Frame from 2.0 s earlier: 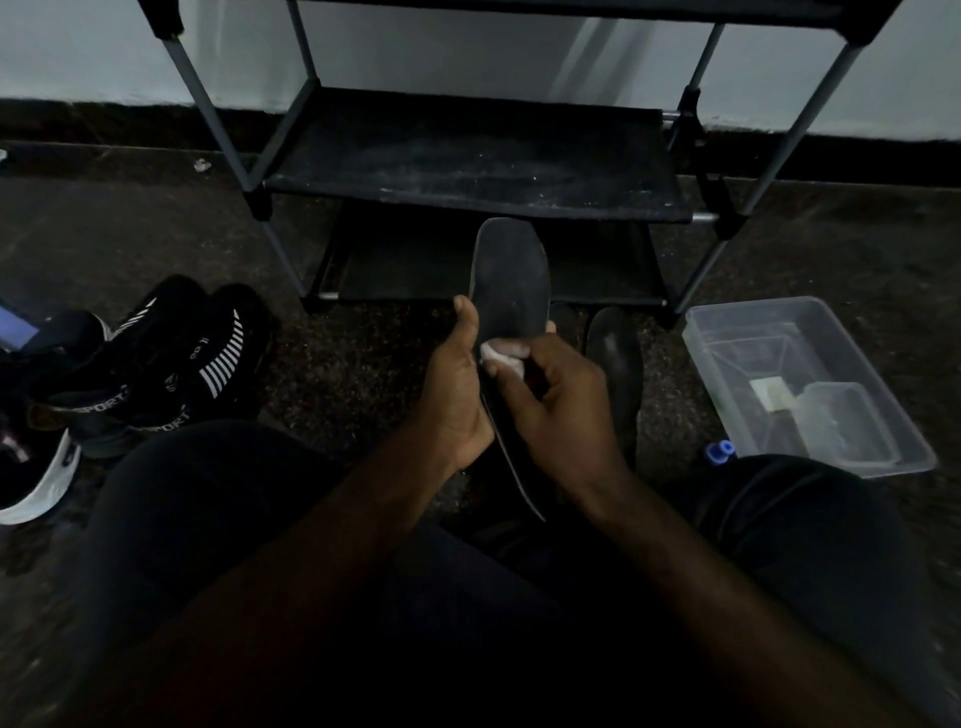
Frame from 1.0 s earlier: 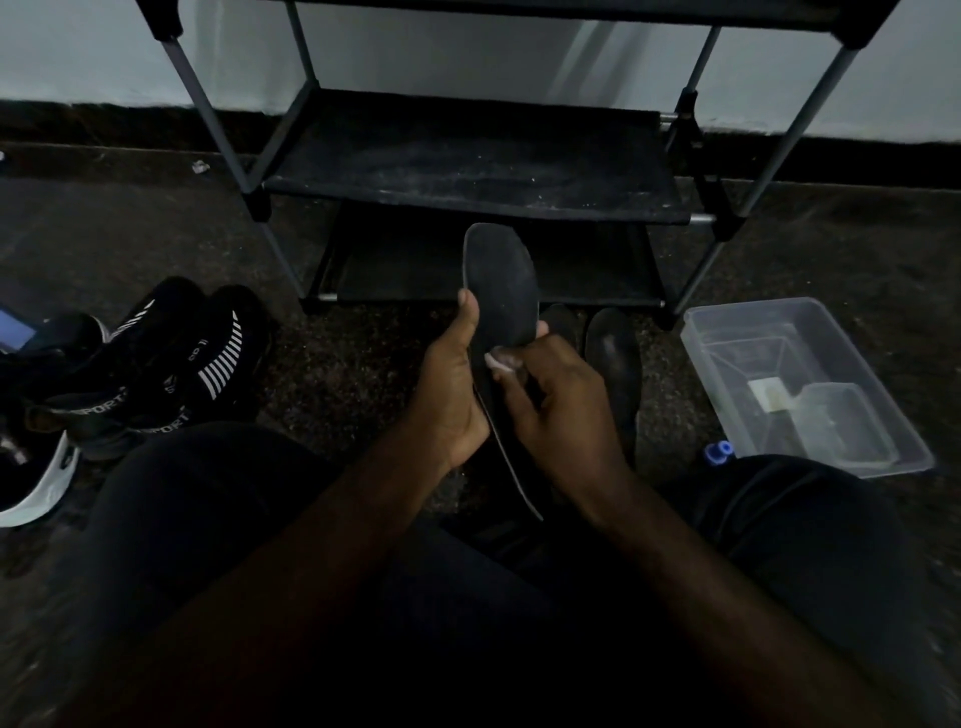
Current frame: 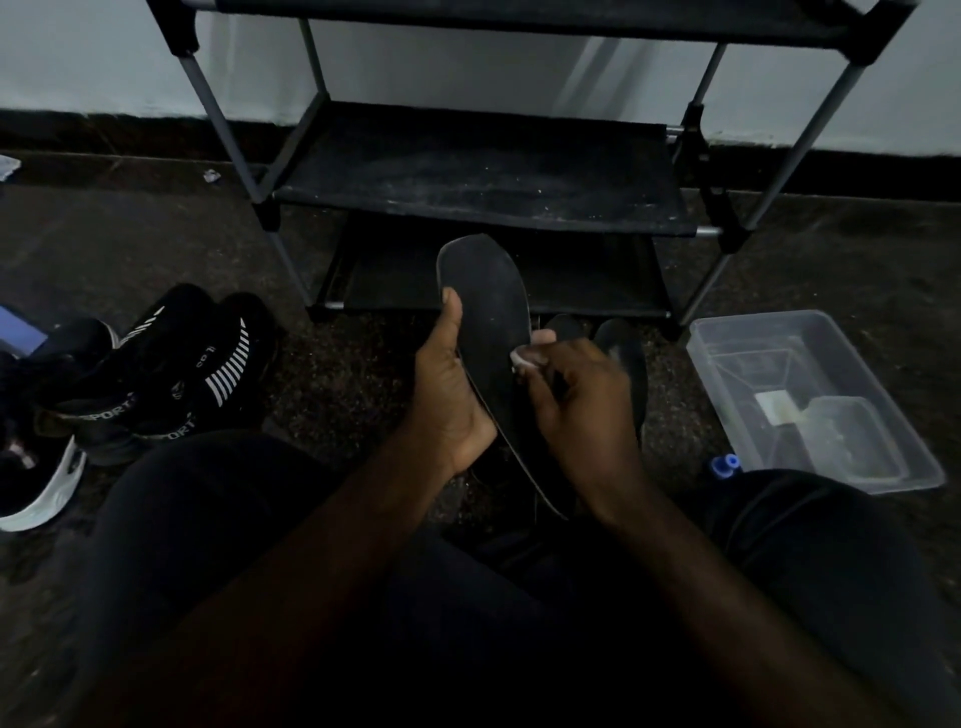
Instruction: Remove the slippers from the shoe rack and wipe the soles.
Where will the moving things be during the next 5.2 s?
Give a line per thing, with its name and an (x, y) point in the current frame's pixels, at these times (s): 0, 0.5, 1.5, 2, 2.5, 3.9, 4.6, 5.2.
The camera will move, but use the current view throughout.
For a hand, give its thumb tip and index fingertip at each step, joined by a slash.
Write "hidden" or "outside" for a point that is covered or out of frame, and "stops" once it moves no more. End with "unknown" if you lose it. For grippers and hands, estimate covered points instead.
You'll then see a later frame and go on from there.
black insole: (502, 366) (496, 358) (506, 365) (505, 369) (493, 367) (494, 381) (504, 393) (492, 382)
crumpled white wipe: (524, 360) (497, 372) (518, 352) (508, 368) (515, 358) (495, 351) (510, 335) (470, 349)
left hand: (453, 292)/(535, 319) (442, 289)/(535, 319) (456, 298)/(540, 322) (481, 291)/(535, 322) (471, 288)/(526, 322) (427, 285)/(520, 317) (437, 290)/(524, 311) (432, 294)/(529, 308)
right hand: (530, 357)/(521, 356) (497, 370)/(486, 361) (518, 350)/(512, 347) (506, 367)/(499, 357) (509, 356)/(504, 350) (496, 352)/(484, 350) (511, 332)/(506, 334) (477, 351)/(464, 345)

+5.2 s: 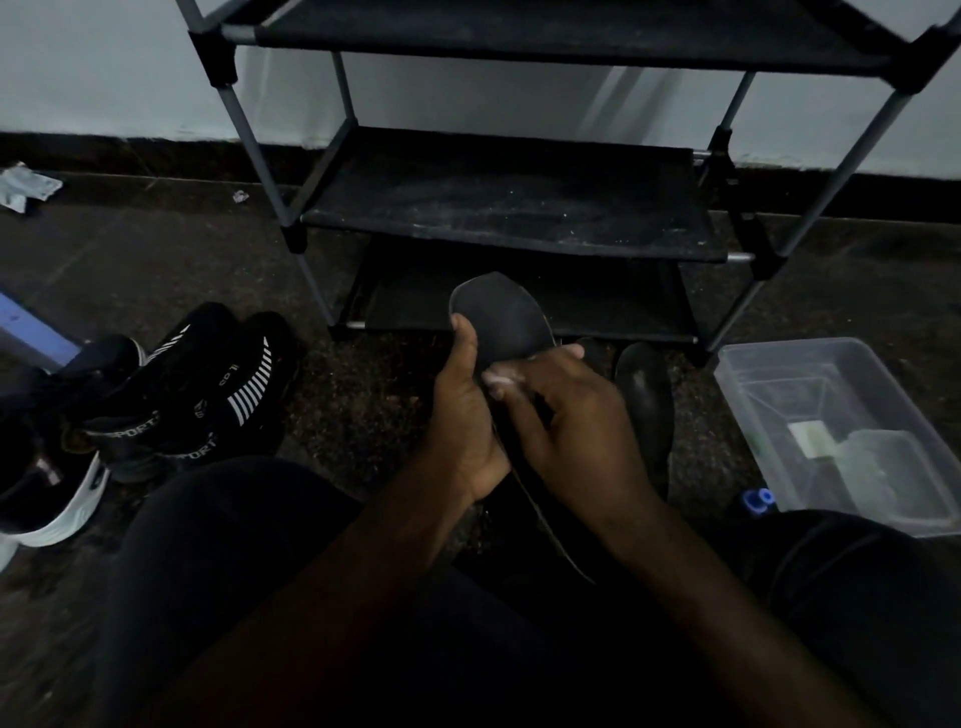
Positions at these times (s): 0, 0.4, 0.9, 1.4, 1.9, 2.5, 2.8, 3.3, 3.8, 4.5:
crumpled white wipe: (499, 378) (518, 373) (549, 373) (619, 356) (546, 380) (534, 402) (543, 372) (529, 352) (512, 358) (529, 337)
left hand: (459, 321)/(558, 336) (452, 313)/(557, 333) (453, 309)/(572, 347) (445, 309)/(546, 329) (475, 308)/(560, 329) (463, 315)/(567, 352) (479, 316)/(558, 332) (472, 293)/(538, 314) (471, 277)/(544, 316) (468, 287)/(553, 323)
right hand: (505, 381)/(492, 374) (523, 373)/(514, 368) (550, 375)/(549, 369) (631, 341)/(621, 332) (550, 382)/(553, 345) (534, 398)/(520, 389) (548, 369)/(536, 362) (527, 350)/(518, 340) (500, 361)/(497, 341) (536, 336)/(529, 328)

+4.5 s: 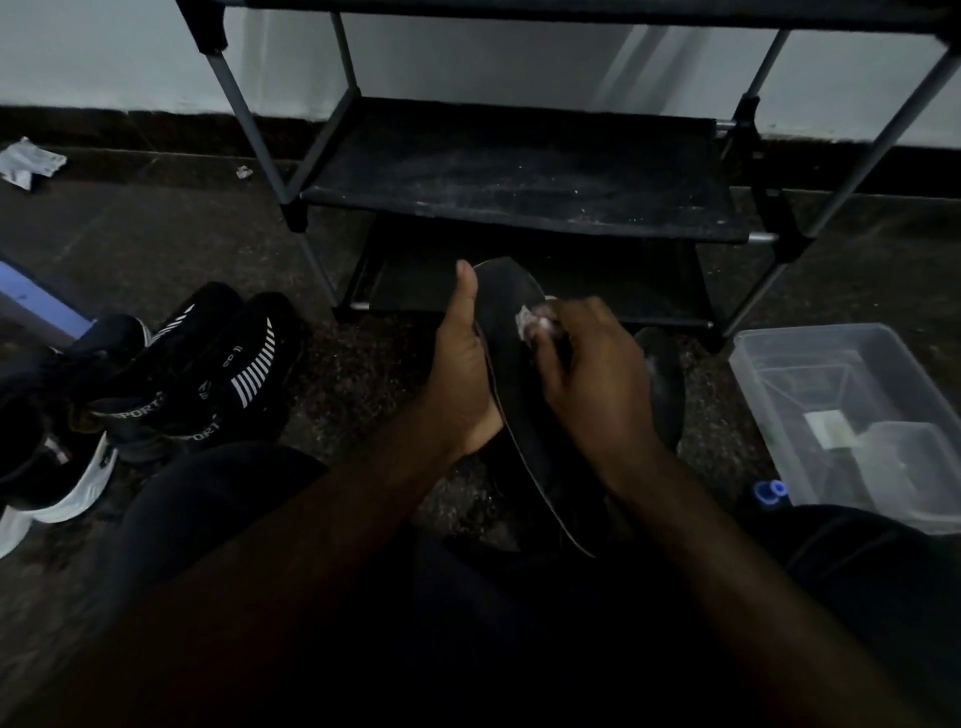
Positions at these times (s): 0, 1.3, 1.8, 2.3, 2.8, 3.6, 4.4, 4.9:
black insole: (527, 399) (526, 415) (520, 417) (523, 421) (530, 418) (534, 415) (534, 427) (529, 435)
crumpled white wipe: (533, 323) (527, 320) (509, 313) (520, 332) (537, 327) (540, 321) (541, 311) (505, 338)
left hand: (469, 270)/(559, 308) (489, 278)/(545, 293) (474, 271)/(541, 277) (485, 277)/(542, 282) (493, 280)/(549, 282) (483, 277)/(538, 275) (501, 289)/(553, 284) (498, 282)/(542, 276)
right hand: (540, 322)/(533, 313) (545, 340)/(525, 318) (505, 352)/(492, 331) (525, 348)/(514, 314) (546, 333)/(536, 322) (549, 324)/(547, 320) (553, 316)/(543, 301) (519, 346)/(504, 336)

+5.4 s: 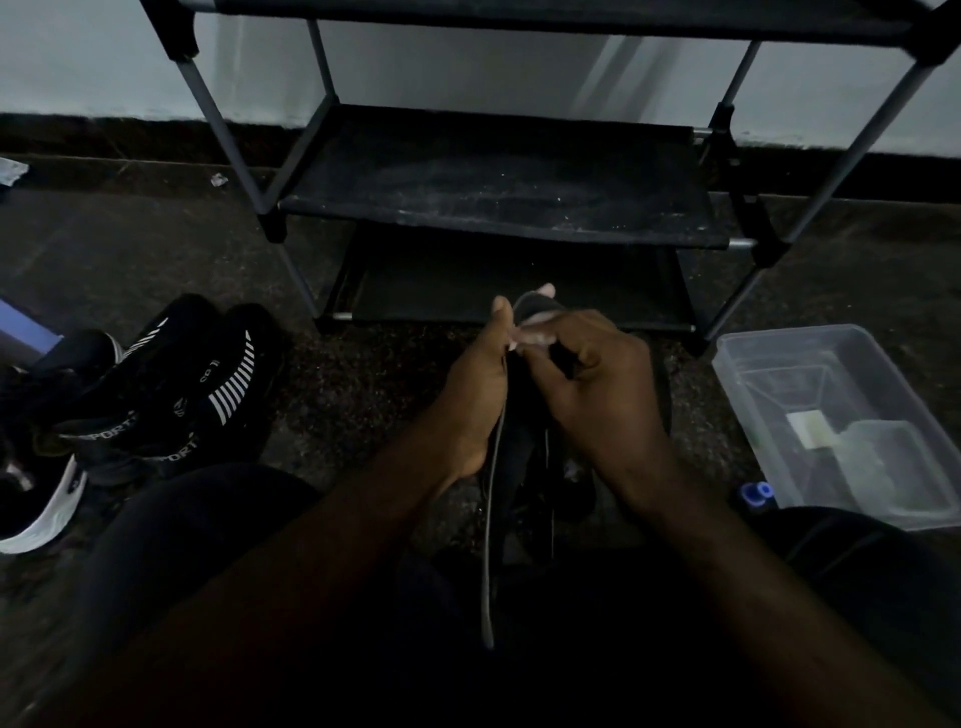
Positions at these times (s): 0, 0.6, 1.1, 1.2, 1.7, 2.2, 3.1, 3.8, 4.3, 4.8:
black insole: (518, 453) (522, 454) (519, 433) (523, 436) (512, 438) (521, 435) (526, 444) (534, 457) (523, 422) (531, 437)
crumpled white wipe: (518, 339) (534, 328) (565, 301) (572, 304) (510, 344) (549, 310) (556, 305) (568, 298) (532, 347) (554, 318)
left hand: (503, 306)/(550, 304) (500, 304)/(554, 303) (530, 304)/(563, 283) (528, 303)/(567, 289) (477, 280)/(541, 275) (492, 291)/(548, 291) (496, 300)/(547, 322) (517, 313)/(561, 328) (476, 290)/(523, 278) (492, 301)/(550, 326)
right hand: (527, 342)/(515, 332) (533, 330)/(528, 326) (561, 304)/(560, 298) (563, 302)/(562, 295) (511, 347)/(494, 333) (556, 323)/(549, 320) (562, 312)/(561, 318) (575, 300)/(568, 295) (535, 352)/(524, 342) (552, 317)/(547, 312)

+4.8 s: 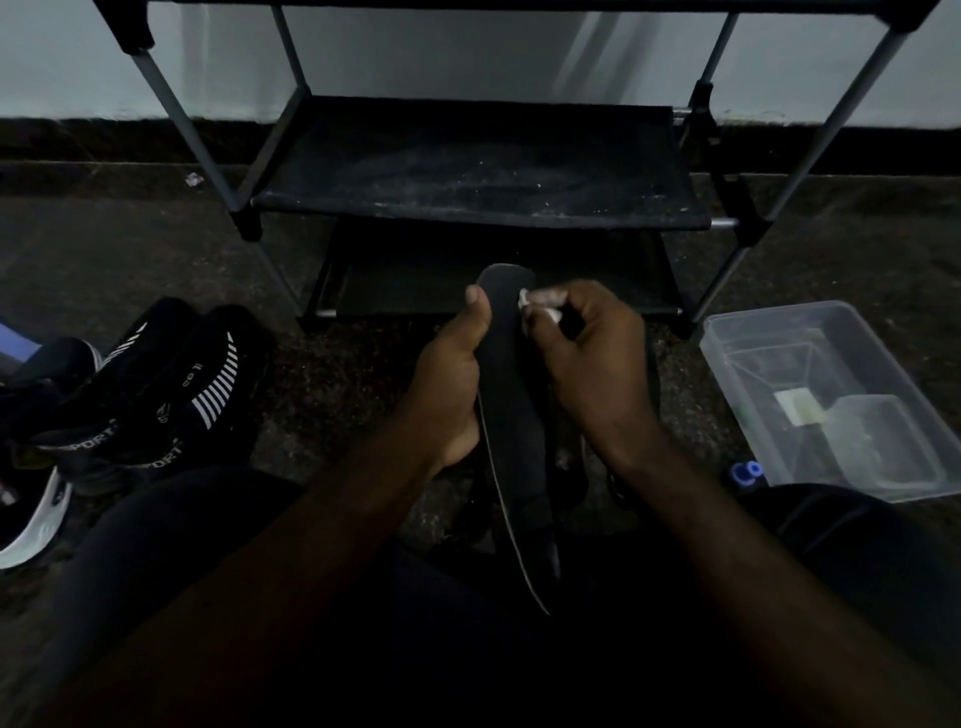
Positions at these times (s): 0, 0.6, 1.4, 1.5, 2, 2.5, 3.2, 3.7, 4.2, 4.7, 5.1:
black insole: (517, 426) (507, 449) (427, 350) (439, 346) (415, 403) (415, 427) (417, 494) stops
crumpled white wipe: (535, 305) (520, 295) (493, 397) (499, 383) (505, 397) (518, 399) (543, 387) (534, 373) (538, 373) (541, 374) (537, 350)
black insole with pale scuffs: hidden hidden (497, 416) (497, 416) (497, 416) (497, 416) (496, 409) (488, 344) (502, 362) (491, 385) (506, 360)
left hand: (471, 291)/(533, 314) (480, 298)/(548, 325) (372, 241)/(432, 263) (445, 280)/(444, 287) (421, 409)/(390, 391) (441, 385)/(410, 373) (479, 410)/(478, 420) (469, 353)/(469, 364) (513, 384)/(508, 385) (495, 390)/(476, 399) (487, 349)/(510, 362)
right hand: (533, 304)/(528, 300) (529, 299)/(520, 292) (487, 388)/(485, 390) (495, 378)/(490, 376) (500, 394)/(499, 398) (516, 398)/(514, 400) (536, 385)/(535, 376) (517, 368)/(506, 386) (517, 390)/(521, 412) (527, 373)/(532, 392) (525, 351)/(517, 363)

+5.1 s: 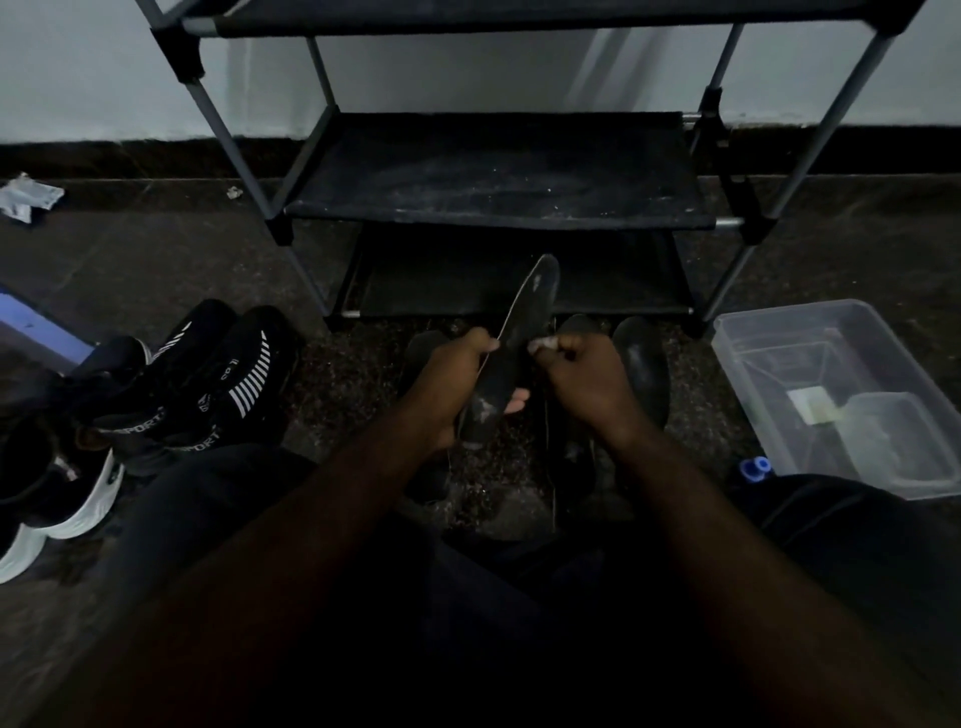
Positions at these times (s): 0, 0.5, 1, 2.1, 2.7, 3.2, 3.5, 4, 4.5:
crumpled white wipe: (545, 345) (536, 320) (521, 349) (494, 369) (504, 370) (490, 378) (490, 386) (522, 351) (532, 334)
black insole with pale scuffs: (512, 351) (503, 305) (507, 270) (495, 262) (479, 253) (471, 266) (493, 271) (494, 266) (468, 238)
left hand: (497, 344)/(518, 357) (476, 316)/(528, 318) (485, 308)/(529, 307) (464, 281)/(531, 306) (445, 268)/(510, 284) (440, 270)/(500, 283) (470, 274)/(524, 300) (469, 279)/(546, 319) (434, 263)/(510, 277)
right hand: (533, 346)/(526, 357) (534, 326)/(519, 313) (527, 355)/(517, 342) (488, 373)/(476, 370) (492, 372)/(487, 370) (484, 378)/(476, 378) (480, 380)/(475, 382) (508, 351)/(505, 354) (546, 328)/(528, 315)

